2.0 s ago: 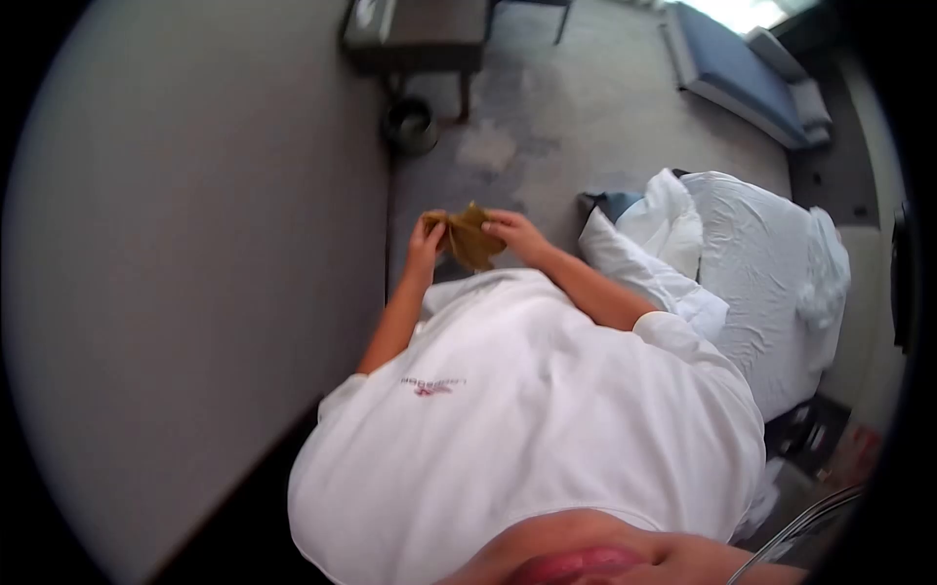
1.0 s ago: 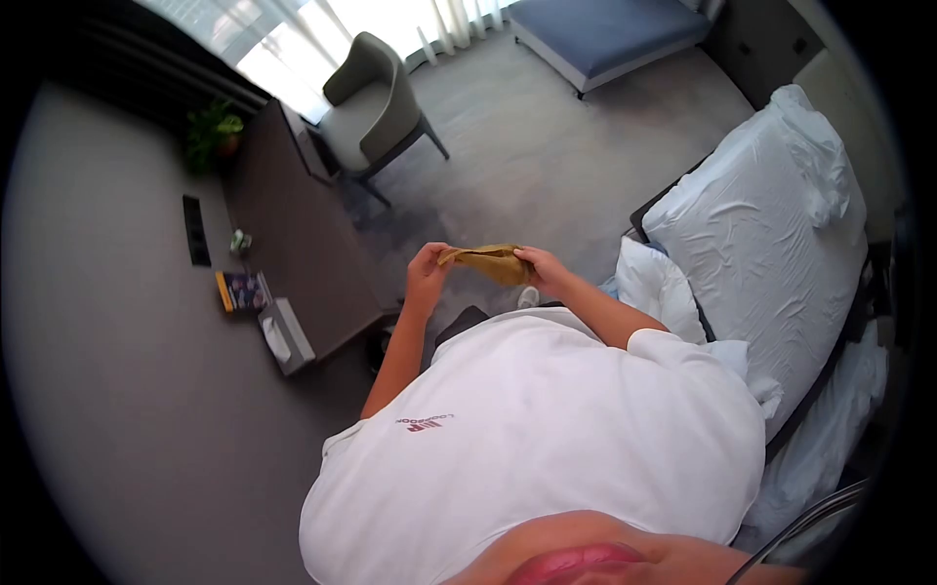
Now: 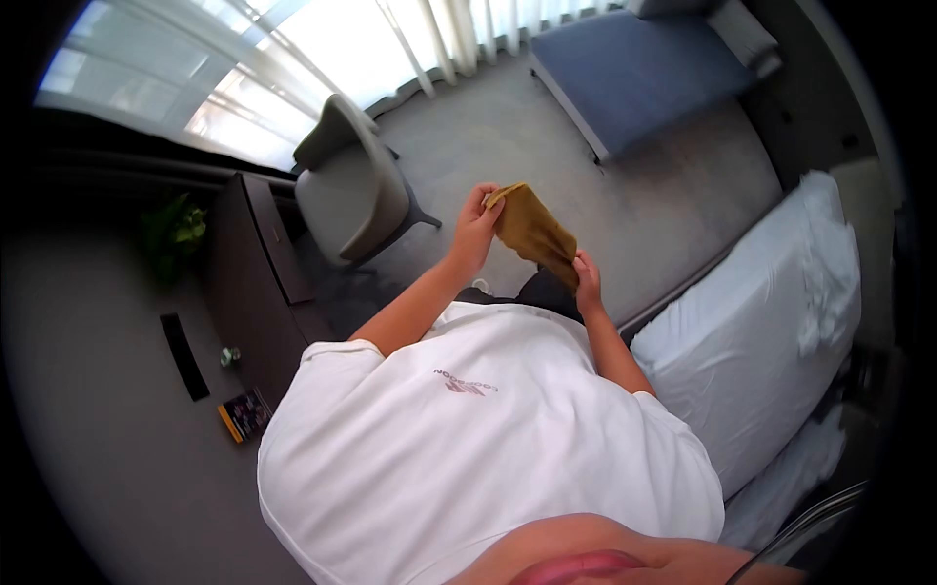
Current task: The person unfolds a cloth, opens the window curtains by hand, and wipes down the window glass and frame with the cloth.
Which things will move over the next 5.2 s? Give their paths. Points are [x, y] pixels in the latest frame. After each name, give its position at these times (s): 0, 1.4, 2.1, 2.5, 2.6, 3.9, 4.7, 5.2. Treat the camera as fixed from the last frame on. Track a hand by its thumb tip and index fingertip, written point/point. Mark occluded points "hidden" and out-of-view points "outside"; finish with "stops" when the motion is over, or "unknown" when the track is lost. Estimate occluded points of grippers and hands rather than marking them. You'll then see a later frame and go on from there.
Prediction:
mustard yellow cloth: [536, 231] outside outside outside outside outside outside outside
white sheer curtain: [242, 73] [242, 73] outside outside outside [117, 97] [152, 4] [152, 4]
left hand: [500, 195]/[501, 191] outside outside outside outside [120, 82]/[118, 87] outside outside
right hand: [570, 260]/[564, 257] outside outside outside outside outside outside outside

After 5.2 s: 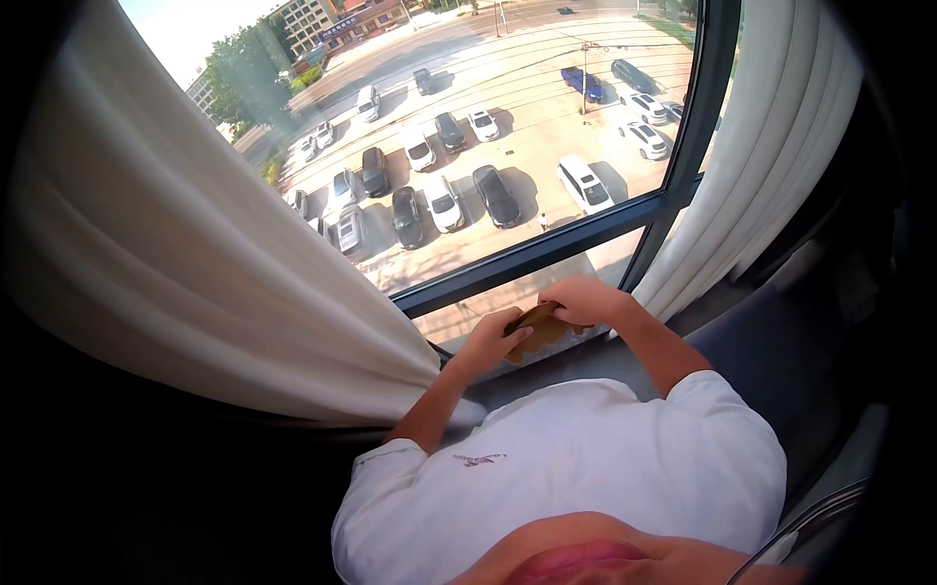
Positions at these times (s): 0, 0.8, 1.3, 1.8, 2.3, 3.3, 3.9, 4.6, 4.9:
mustard yellow cloth: [542, 329] [542, 331] [546, 327] [542, 338] [540, 343] [600, 317] [647, 304] [641, 298] [650, 307]
left hand: [530, 332]/[523, 327] [511, 317]/[507, 309] [540, 361]/[535, 351] [528, 327]/[524, 324] [519, 338]/[521, 337] [588, 311]/[583, 312] [641, 310]/[633, 309] [618, 300]/[620, 308] [630, 315]/[636, 321]
right hand: [556, 314]/[547, 307] [562, 336]/[562, 336] [556, 311]/[548, 314] [551, 311]/[537, 309] [550, 322]/[543, 318] [627, 300]/[612, 307] [671, 270]/[653, 276] [654, 273]/[650, 263] [657, 274]/[649, 257]

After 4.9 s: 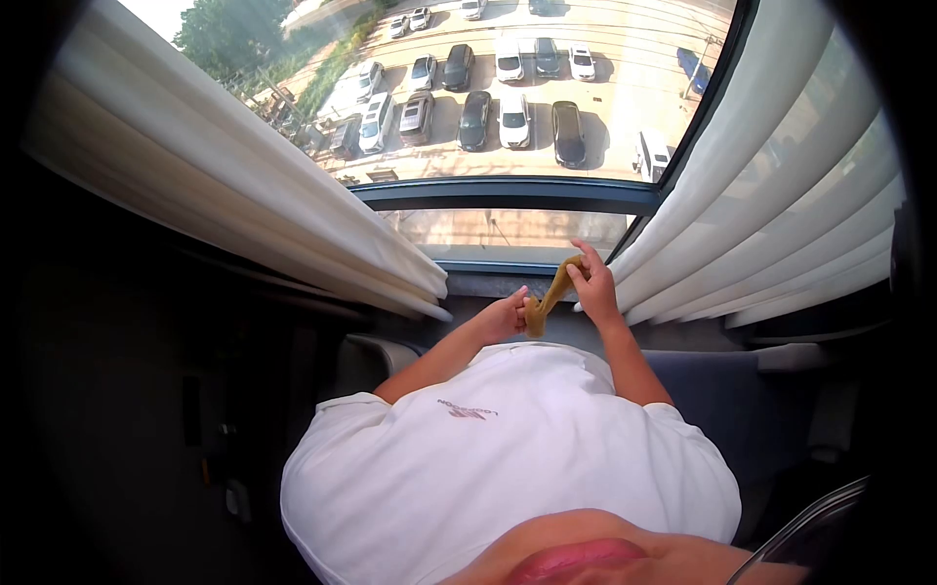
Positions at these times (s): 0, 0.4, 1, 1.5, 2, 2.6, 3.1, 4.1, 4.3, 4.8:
mustard yellow cloth: [550, 297] [558, 278] [549, 283] [543, 287] [543, 285] [530, 259] [492, 225] outside outside outside
white sheer curtain: [212, 173] [212, 173] [212, 173] [212, 173] [212, 173] [212, 173] [212, 173] [173, 172] [171, 158] [166, 147]
left hand: [530, 294]/[534, 302] [525, 281]/[523, 282] [538, 263]/[534, 259] [552, 248]/[545, 244] [553, 242]/[548, 239] [503, 212]/[501, 211] [441, 182]/[438, 169] [245, 135]/[228, 121] [248, 122]/[230, 107] [249, 119]/[232, 102]
right hand: [571, 270]/[571, 250] [590, 272]/[585, 258] [583, 284]/[581, 271] [570, 291]/[546, 270] [555, 299]/[530, 272] [556, 261]/[536, 245] [527, 213]/[506, 204] outside outside unknown

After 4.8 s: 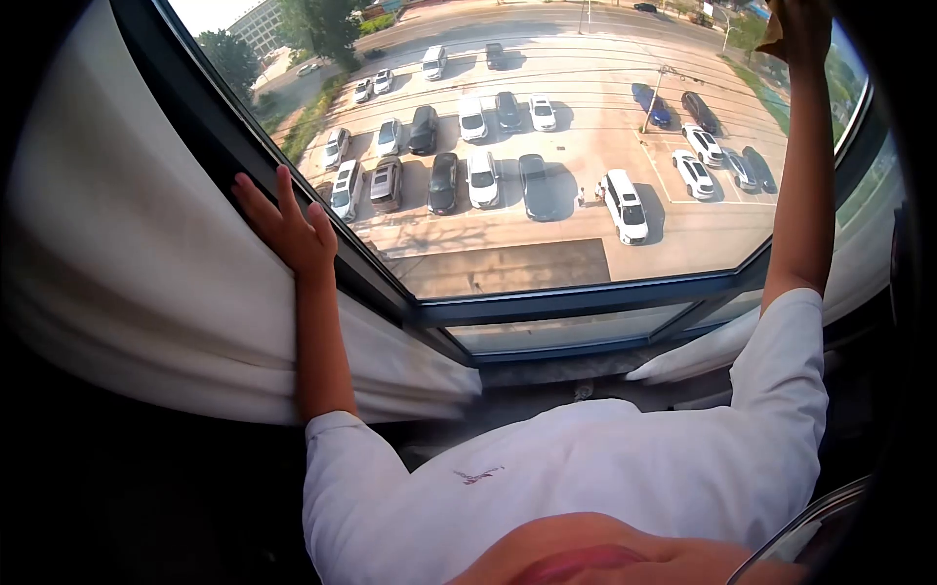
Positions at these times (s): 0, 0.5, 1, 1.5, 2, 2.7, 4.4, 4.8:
mustard yellow cloth: [780, 29] [367, 86] [335, 140] [517, 88] [775, 83] [817, 169] [362, 86] [392, 161]
white sheer curtain: [168, 271] [155, 325] [142, 326] [153, 316] [165, 307] [170, 304] [153, 344] [139, 346]
left hand: [314, 199]/[280, 162] [310, 208]/[261, 176] [309, 210]/[254, 179] unknown

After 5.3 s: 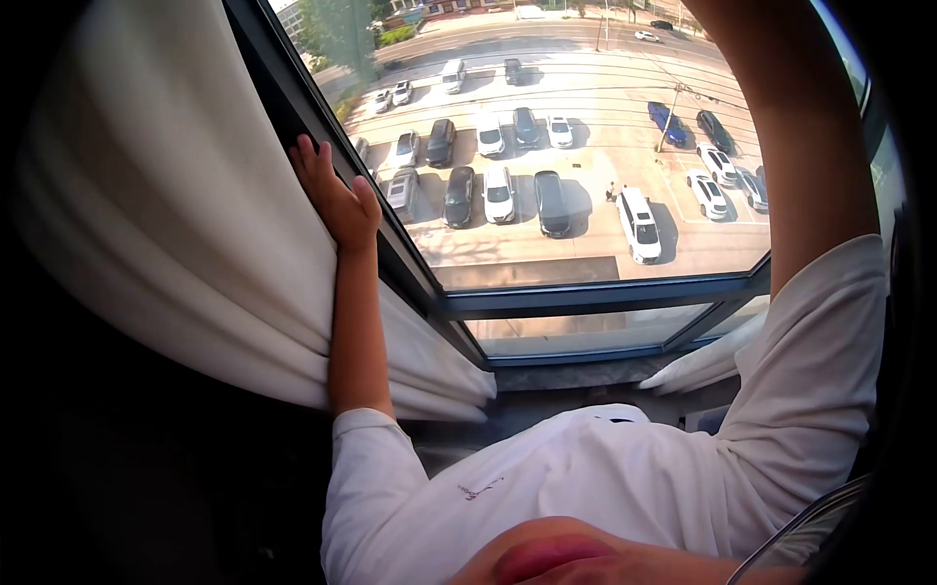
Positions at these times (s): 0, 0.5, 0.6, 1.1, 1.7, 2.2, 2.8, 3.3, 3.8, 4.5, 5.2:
mustard yellow cloth: [424, 105] [404, 61] [387, 67] [443, 171] [707, 62] [819, 131] [825, 167] [778, 126] [496, 124] [530, 147] [800, 180]
white sheer curtain: [195, 240] [199, 244] [202, 246] [196, 238] [199, 221] [202, 206] [222, 208] [197, 203] [182, 231] [198, 213] [220, 204]

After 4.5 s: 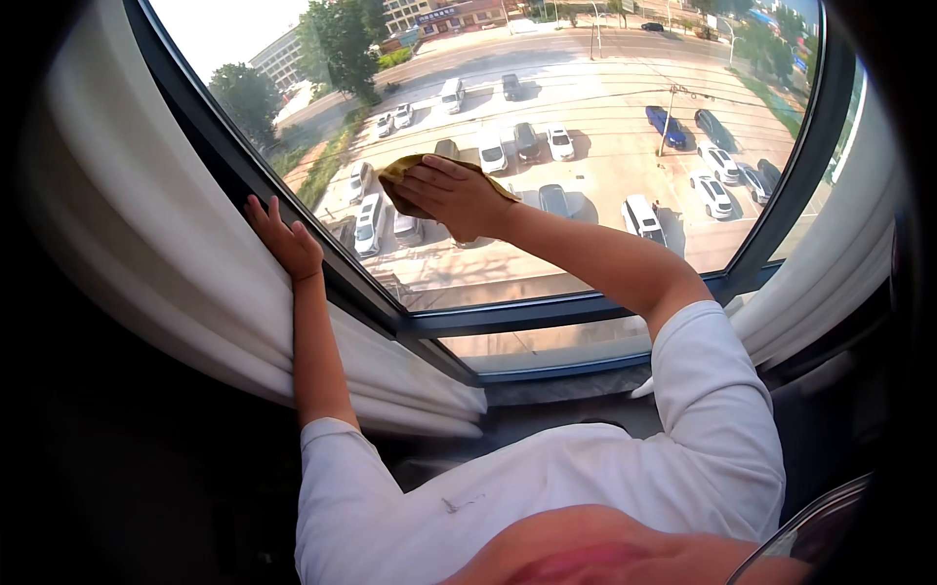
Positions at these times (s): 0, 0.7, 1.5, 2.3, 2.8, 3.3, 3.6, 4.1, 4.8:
mustard yellow cloth: [435, 186] [754, 169] [775, 165] [366, 212] [477, 201] [729, 165] [746, 180] [742, 187] [770, 178]
white sheer curtain: [183, 263] [195, 259] [193, 267] [175, 251] [176, 249] [156, 233] [160, 242] [169, 250] [173, 237]
left hand: [296, 221]/[272, 196] [295, 211]/[270, 194] [300, 207]/[262, 197] [293, 213]/[261, 198] [292, 211]/[261, 198] [303, 212]/[265, 205] [336, 241]/[302, 237] [384, 299]/[354, 284] [385, 317]/[353, 304]
right hand: [438, 207]/[402, 187] [744, 169]/[748, 147] [767, 159]/[778, 141] [360, 235]/[342, 215] [475, 221]/[450, 199] [716, 165]/[732, 139] [746, 168]/[770, 160] [741, 176]/[764, 164] [764, 162]/[784, 155]

